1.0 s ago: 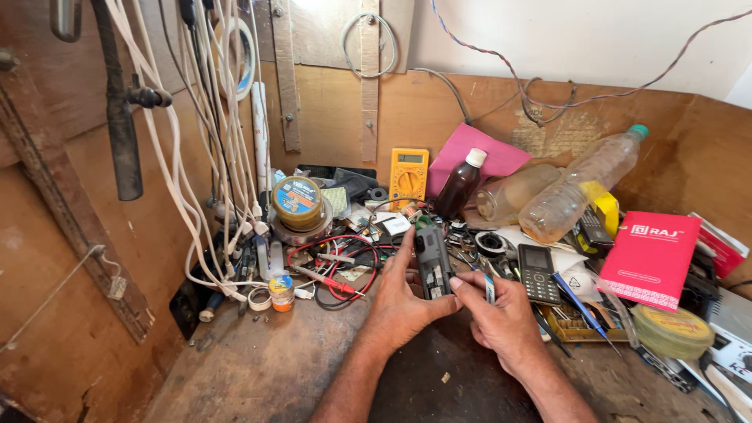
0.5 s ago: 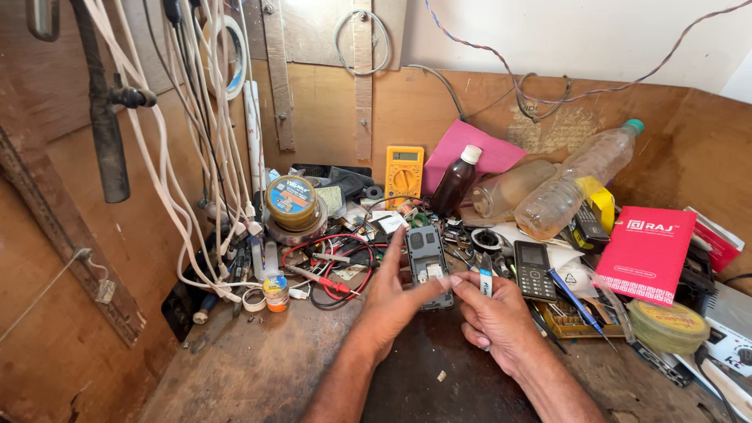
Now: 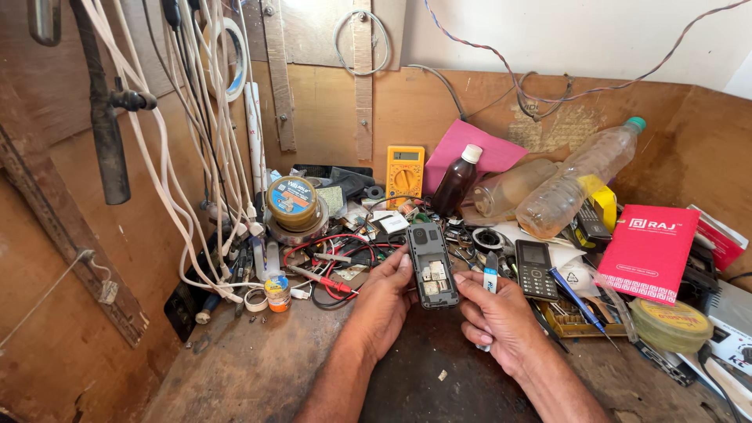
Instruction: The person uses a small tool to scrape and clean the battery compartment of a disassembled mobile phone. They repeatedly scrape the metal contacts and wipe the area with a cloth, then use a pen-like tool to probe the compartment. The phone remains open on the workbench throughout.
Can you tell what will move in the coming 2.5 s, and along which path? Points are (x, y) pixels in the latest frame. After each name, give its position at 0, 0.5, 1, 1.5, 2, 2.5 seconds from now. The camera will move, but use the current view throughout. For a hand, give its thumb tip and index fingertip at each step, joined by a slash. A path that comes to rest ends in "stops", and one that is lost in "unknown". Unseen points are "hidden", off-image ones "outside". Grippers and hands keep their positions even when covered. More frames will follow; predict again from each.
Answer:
dark grey opened mobile phone: (431, 266) (424, 264) (415, 266) stops
small metal tool with blue and white label: (490, 282) (486, 284) (462, 301) (474, 297) stops
left hand: (408, 257)/(422, 240) (409, 256)/(421, 241) (403, 257)/(402, 236) (426, 280)/(412, 235) (424, 280)/(407, 233) (414, 278)/(404, 238)
right hand: (462, 280)/(456, 282) (458, 280)/(450, 279) (426, 303)/(429, 285) (432, 302)/(435, 289) (437, 296)/(440, 281) (439, 290)/(441, 277)

